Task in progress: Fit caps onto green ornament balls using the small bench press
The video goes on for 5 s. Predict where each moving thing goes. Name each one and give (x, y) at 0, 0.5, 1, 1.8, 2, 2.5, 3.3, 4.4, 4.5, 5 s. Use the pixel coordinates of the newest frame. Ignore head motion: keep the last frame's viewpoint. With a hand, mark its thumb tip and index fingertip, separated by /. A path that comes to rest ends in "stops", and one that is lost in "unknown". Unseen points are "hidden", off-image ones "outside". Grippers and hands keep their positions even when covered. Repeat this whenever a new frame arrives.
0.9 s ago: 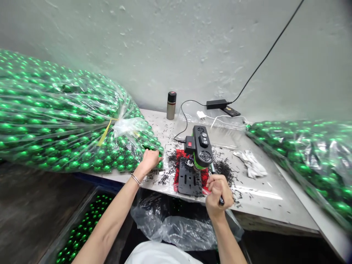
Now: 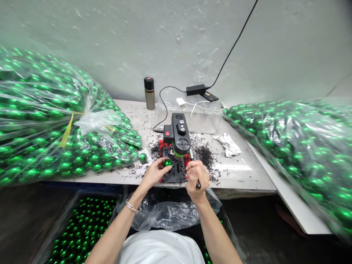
bench press lever handle: (198, 184) (197, 185) (193, 187) (206, 177) (203, 179) (202, 180) (202, 181) (200, 183) stops
green ornament ball: (168, 164) (174, 164) (175, 166) (173, 169) (169, 191) hidden hidden hidden hidden hidden
green ornament ball: hidden hidden hidden hidden hidden hidden (140, 145) (162, 161) (165, 161) (175, 164)
left hand: (172, 166)/(170, 160) (177, 168)/(175, 160) (178, 168)/(176, 161) (175, 174)/(173, 165) (171, 196)/(171, 181) (142, 145)/(142, 143) (138, 146)/(142, 135) (162, 159)/(160, 156) (167, 160)/(164, 156) (176, 168)/(175, 160)
right hand: (192, 169)/(187, 178) (192, 170)/(187, 178) (191, 177)/(185, 181) (197, 161)/(191, 172) (197, 161)/(191, 173) (196, 163)/(190, 175) (195, 165)/(190, 176) (194, 166)/(188, 177) stops

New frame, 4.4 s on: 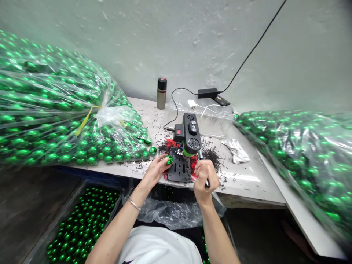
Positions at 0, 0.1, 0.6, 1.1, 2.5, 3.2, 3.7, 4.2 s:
bench press lever handle: (207, 183) (206, 183) (206, 184) (200, 187) (208, 183) (207, 184) stops
green ornament ball: (169, 159) (171, 159) (181, 164) (181, 165) hidden hidden hidden hidden
green ornament ball: (152, 151) (152, 151) (152, 151) (152, 151) (155, 149) (173, 159) (180, 164) (180, 166)
left hand: (169, 157)/(168, 154) (174, 159)/(171, 155) (182, 168)/(182, 160) (184, 168)/(182, 161) (159, 144)/(154, 151) (176, 161)/(175, 157) (181, 166)/(180, 160) (179, 169)/(179, 162)
right hand: (202, 167)/(196, 176) (202, 167)/(196, 177) (201, 169)/(195, 177) (198, 177)/(191, 181) (203, 166)/(197, 177) (202, 168)/(196, 178) stops

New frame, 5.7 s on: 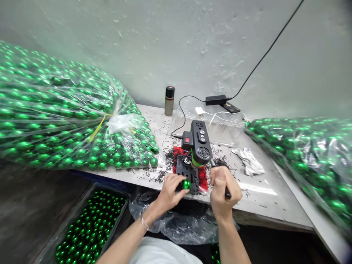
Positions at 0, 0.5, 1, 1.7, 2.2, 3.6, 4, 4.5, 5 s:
bench press lever handle: (227, 193) (220, 199) (218, 199) (218, 200) (210, 201) (221, 197) (219, 199) stops
green ornament ball: hidden hidden (169, 163) (189, 174) (189, 174) (173, 217) hidden hidden hidden
green ornament ball: (153, 162) (153, 162) (153, 162) (153, 162) (153, 162) (153, 162) (157, 162) (160, 161) (164, 160)
left hand: (188, 190)/(187, 180) (158, 148)/(158, 148) (170, 162)/(171, 159) (188, 176)/(188, 169) (189, 178)/(189, 170) (169, 182)/(171, 174) (158, 158)/(156, 160) (163, 165)/(162, 159) (166, 158)/(167, 154)
right hand: (217, 173)/(212, 187) (213, 179)/(208, 191) (212, 180)/(207, 192) (211, 181)/(204, 191) (207, 190)/(201, 194) (216, 178)/(208, 190) (214, 179)/(207, 191) (213, 180)/(206, 192) (212, 181)/(205, 192)

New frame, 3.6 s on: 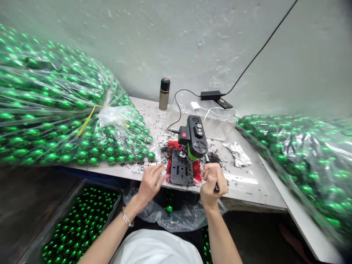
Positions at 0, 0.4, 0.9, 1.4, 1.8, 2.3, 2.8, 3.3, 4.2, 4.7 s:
bench press lever handle: (216, 187) (214, 189) (213, 189) (212, 189) (213, 188) (213, 189) (204, 192) (200, 191) (215, 187) (213, 189)
green ornament ball: (151, 156) (152, 156) (155, 155) (160, 154) (175, 165) (183, 167) (184, 167) (184, 168) hidden hidden
left hand: (165, 175)/(167, 168) (153, 152)/(151, 154) (158, 159)/(157, 153) (161, 152)/(162, 148) (179, 165)/(175, 161) (185, 170)/(184, 163) (186, 171)/(184, 164) (186, 171)/(185, 164) (153, 139)/(154, 140) (158, 143)/(155, 138)
right hand: (211, 169)/(204, 181) (209, 170)/(203, 182) (209, 171)/(202, 183) (208, 173)/(201, 183) (208, 172)/(202, 182) (208, 172)/(201, 183) (202, 182)/(195, 185) (199, 181)/(194, 185) (210, 169)/(203, 181) (208, 171)/(202, 182)

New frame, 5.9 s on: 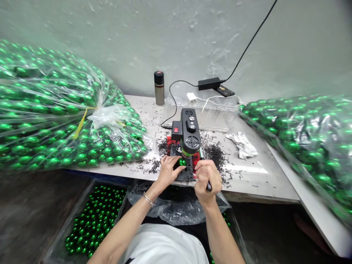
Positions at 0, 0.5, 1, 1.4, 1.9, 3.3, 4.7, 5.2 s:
bench press lever handle: (208, 186) (209, 187) (202, 189) (197, 185) (213, 181) (209, 185) (212, 185) (202, 188)
green ornament ball: (182, 162) (183, 163) (183, 163) (183, 164) (178, 169) hidden hidden hidden
green ornament ball: hidden hidden hidden hidden hidden (147, 145) (182, 164) (183, 163)
left hand: (183, 166)/(182, 159) (183, 167)/(183, 159) (184, 167)/(182, 159) (184, 167)/(183, 159) (180, 175)/(179, 165) (149, 144)/(149, 141) (184, 166)/(184, 159) (184, 167)/(184, 160)
right hand: (202, 168)/(196, 179) (202, 170)/(196, 179) (199, 178)/(193, 182) (196, 178)/(191, 182) (206, 163)/(201, 176) (202, 168)/(197, 179) (205, 166)/(199, 179) (199, 178)/(193, 182)

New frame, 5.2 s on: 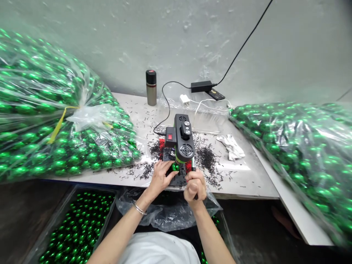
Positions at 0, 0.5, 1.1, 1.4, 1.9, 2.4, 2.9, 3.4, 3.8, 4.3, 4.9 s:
bench press lever handle: (196, 195) (189, 191) (208, 189) (208, 191) (207, 191) (207, 191) (205, 192) (205, 192) (204, 193) (199, 196) (196, 196)
green ornament ball: (175, 167) (175, 168) (166, 200) hidden hidden hidden hidden hidden hidden hidden hidden
green ornament ball: hidden hidden hidden hidden hidden (135, 148) (156, 170) (165, 166) (173, 166) (176, 167) (176, 168)
left hand: (177, 171)/(176, 164) (176, 170)/(176, 164) (166, 206)/(168, 195) (149, 182)/(153, 180) (137, 142)/(136, 140) (139, 151)/(138, 140) (156, 168)/(157, 163) (167, 166)/(166, 159) (174, 169)/(174, 161) (177, 170)/(176, 163) (177, 171)/(176, 163)
right hand: (193, 185)/(186, 188) (185, 180)/(182, 185) (203, 168)/(196, 182) (201, 170)/(196, 184) (201, 171)/(194, 185) (199, 172)/(193, 185) (199, 173)/(193, 187) (199, 174)/(192, 187) (199, 174)/(191, 185) (194, 180)/(188, 188) (193, 187)/(186, 188)

